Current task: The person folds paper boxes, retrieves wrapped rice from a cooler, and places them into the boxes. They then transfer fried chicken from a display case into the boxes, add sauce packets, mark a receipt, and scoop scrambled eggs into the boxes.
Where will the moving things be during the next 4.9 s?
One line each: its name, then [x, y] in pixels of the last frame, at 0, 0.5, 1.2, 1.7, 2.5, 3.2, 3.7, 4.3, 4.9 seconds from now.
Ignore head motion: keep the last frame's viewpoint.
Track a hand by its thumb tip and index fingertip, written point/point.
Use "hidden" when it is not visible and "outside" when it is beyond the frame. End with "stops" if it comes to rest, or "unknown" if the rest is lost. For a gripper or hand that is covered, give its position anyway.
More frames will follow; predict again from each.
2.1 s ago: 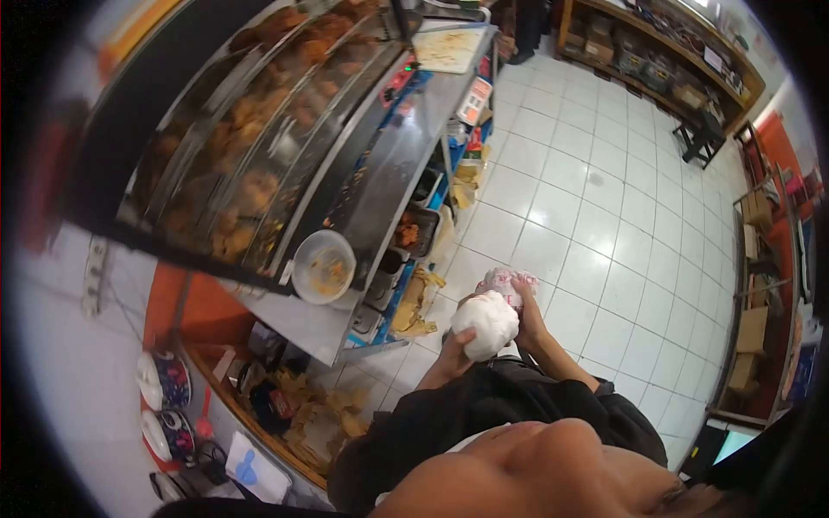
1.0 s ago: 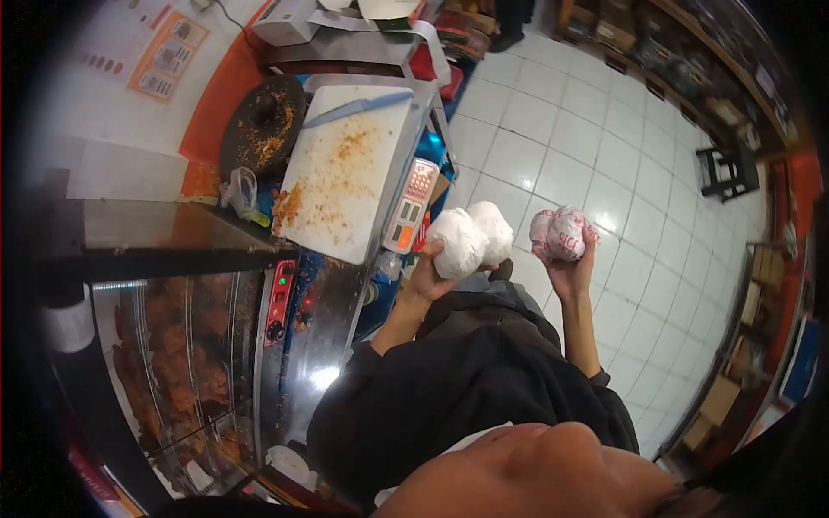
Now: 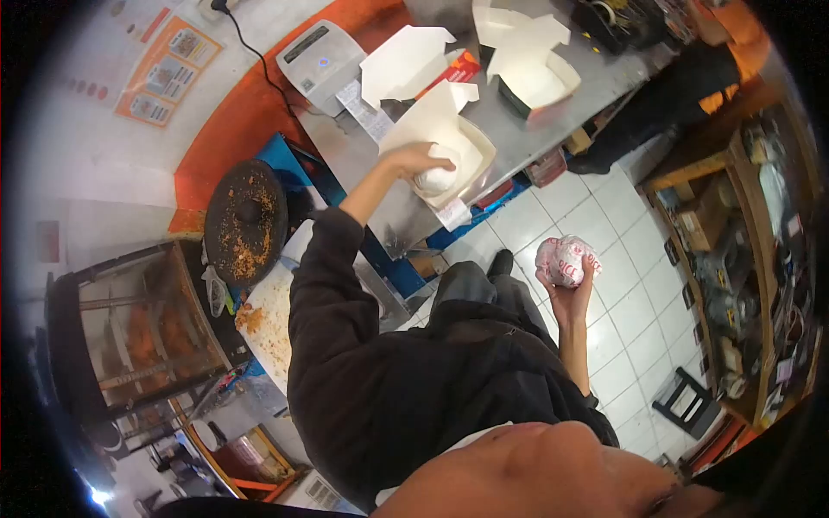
white paper-wrapped rice ball: [438, 170] [430, 142] [435, 107] [436, 93] [450, 99] [426, 102] stops
rice ball in red-printed wrapper: [570, 262] [542, 185] [541, 170] [551, 108] [470, 59] [502, 46] [480, 58] [521, 96] [510, 7]
rice ball in red-printed wrapper: [548, 258] [520, 186] [522, 169] [529, 99] [501, 69] [473, 43] [513, 52] [559, 67] [554, 62]
paper takeaway box with red side: [421, 71] [421, 71] [442, 91] [443, 85] [444, 74] [434, 78] stops
left hand: [453, 162]/[445, 153] [434, 150]/[431, 115] [436, 85]/[440, 79] [443, 70]/[455, 85] [459, 76]/[453, 75] [435, 92]/[437, 95] [449, 57]/[464, 53] [519, 87]/[510, 88] outside
right hand: [589, 254]/[567, 242] [556, 170]/[534, 171] [554, 158]/[538, 159] [558, 99]/[552, 95] [460, 51]/[469, 50] [506, 34]/[493, 36] [480, 46]/[476, 24] [550, 82]/[544, 58] [553, 60]/[535, 42]

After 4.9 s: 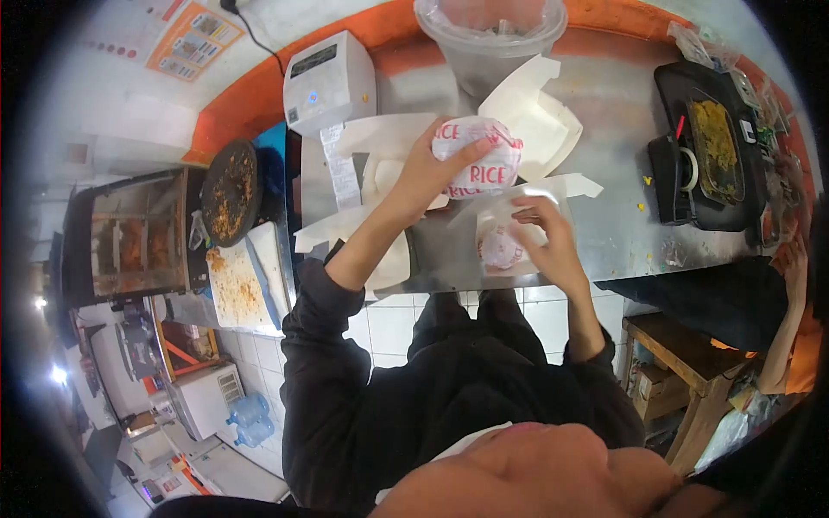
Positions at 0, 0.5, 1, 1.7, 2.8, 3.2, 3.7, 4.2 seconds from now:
rice ball in red-printed wrapper: [477, 155] [558, 117] [505, 166] hidden hidden hidden hidden hidden
paper takeaway box with dark sides: [538, 127] [538, 127] [521, 139] [297, 267] hidden hidden hidden hidden
left hand: [486, 141]/[475, 128] [594, 143]/[549, 76] [492, 180]/[516, 144] [280, 393]/[282, 380] [156, 338]/[155, 333] [133, 299]/[127, 298] [118, 299]/[115, 301] [125, 296]/[121, 299]
right hand: [509, 238]/[515, 196] [536, 171]/[578, 123] [589, 241]/[588, 230] [283, 335]/[280, 336] [200, 207]/[195, 198] [182, 315]/[184, 302] [223, 408]/[227, 421] [216, 385]/[224, 395]

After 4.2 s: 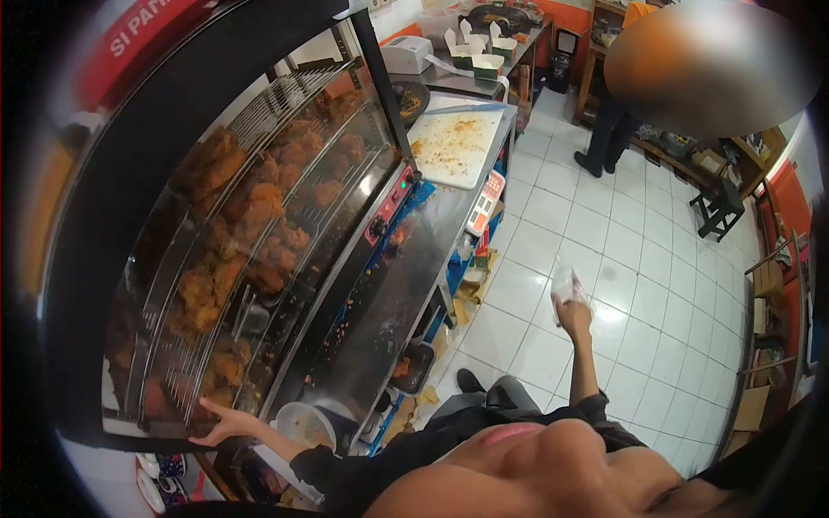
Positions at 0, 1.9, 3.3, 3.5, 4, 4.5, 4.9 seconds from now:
sliding glass display door: [194, 337] [198, 353] [207, 322] [221, 324] stops
left hand: [201, 396]/[190, 433] [203, 387]/[180, 378] [232, 372]/[204, 385] [291, 401]/[256, 388] [296, 445]/[290, 443] [323, 446]/[322, 443] [278, 468]/[266, 459]
right hand: [554, 291]/[573, 270] [489, 450]/[492, 431] [394, 260]/[358, 243] [304, 371]/[293, 305] [277, 433]/[258, 406] [270, 450]/[235, 435] [213, 394]/[204, 362]

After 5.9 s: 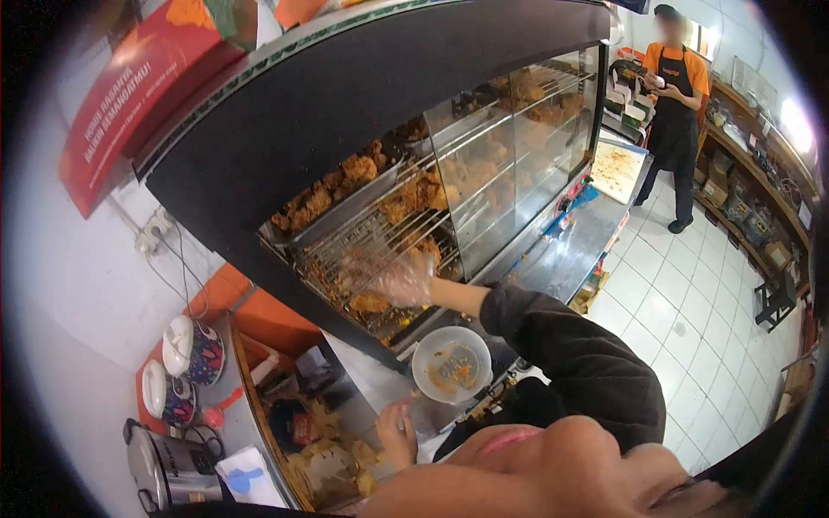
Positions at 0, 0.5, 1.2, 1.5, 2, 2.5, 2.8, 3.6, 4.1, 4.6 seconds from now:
fried chicken piece: [363, 269] [606, 259] [738, 251] [713, 187] [678, 131] [627, 64] hidden hidden hidden hidden
left hand: [405, 404]/[407, 398] [498, 327]/[504, 323] [717, 257]/[719, 256] [689, 196]/[691, 198] [680, 140]/[681, 139] [636, 116]/[635, 118] [637, 126]/[636, 130] [666, 156]/[663, 159] [702, 229]/[699, 232] [647, 251]/[646, 252]
right hand: [380, 281]/[350, 269] [588, 276]/[590, 239] [751, 245]/[739, 235] [725, 184]/[713, 177] [684, 127]/[674, 126] [624, 65]/[623, 63] [613, 83]/[613, 82] [645, 100]/[639, 88] [694, 163]/[671, 151] [631, 249]/[599, 227]

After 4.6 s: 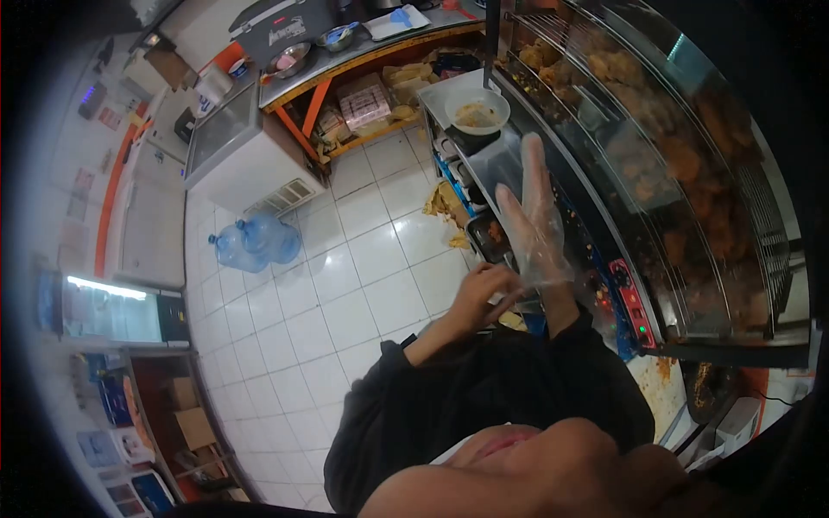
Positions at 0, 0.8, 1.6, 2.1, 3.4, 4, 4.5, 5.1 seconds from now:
fried chicken piece: hidden hidden hidden outside [649, 515] [669, 504] [675, 510] [675, 510]
fried chicken piece: hidden hidden hidden [498, 25] outside [669, 513] outside [706, 498]
left hand: [516, 290]/[515, 280] [385, 84]/[391, 88] [410, 76]/[414, 80] [405, 93]/[410, 99] [682, 444]/[679, 447] [676, 470]/[674, 470] [672, 484]/[669, 484] [641, 469]/[639, 466]
right hand: [513, 182]/[546, 138] [555, 27]/[568, 32] [530, 12]/[549, 15] [506, 28]/outside outside/[645, 514] [672, 502]/[669, 503] outside/[698, 515] [719, 495]/[724, 492]

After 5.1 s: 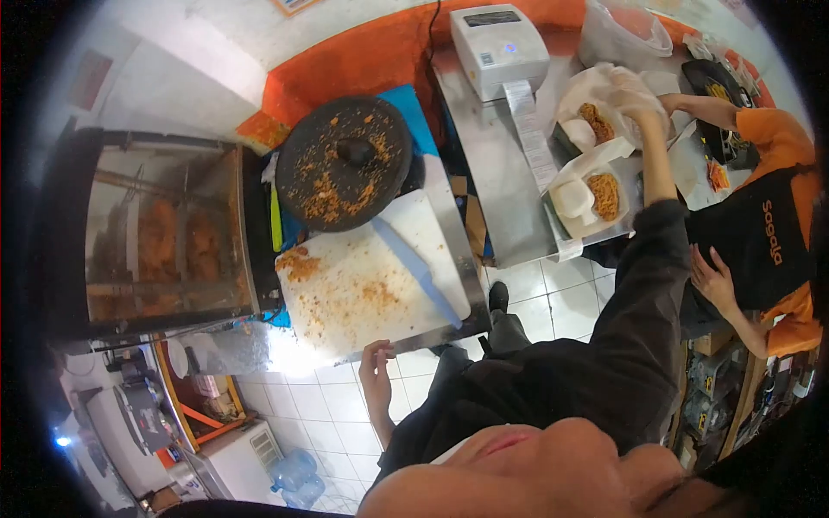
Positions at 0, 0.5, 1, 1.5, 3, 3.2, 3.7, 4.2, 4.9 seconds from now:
sliding glass display door: [143, 313] [143, 313] [143, 313] [143, 313] [143, 313] [143, 313] [130, 327] hidden hidden
fried chicken piece: hidden hidden hidden hidden [135, 389] [182, 410] [267, 479] outside [648, 361]
white paper receipt: hidden hidden hidden hidden hidden hidden [83, 370] [83, 370] [420, 324]
left hand: [380, 346]/[386, 339] [280, 447]/[280, 441] [234, 444]/[238, 441] [176, 394]/[176, 390] [142, 344]/[145, 340] [129, 358]/[123, 353] [118, 352]/[113, 351] [92, 404]/[86, 380] [423, 326]/[432, 281]
right hand: [598, 87]/[600, 71] [255, 449]/[247, 425] [173, 387]/[165, 378] [133, 384]/[127, 378] [140, 394]/[129, 384] [177, 418]/[184, 404] [264, 493]/[277, 476] outside [664, 358]/[655, 341]

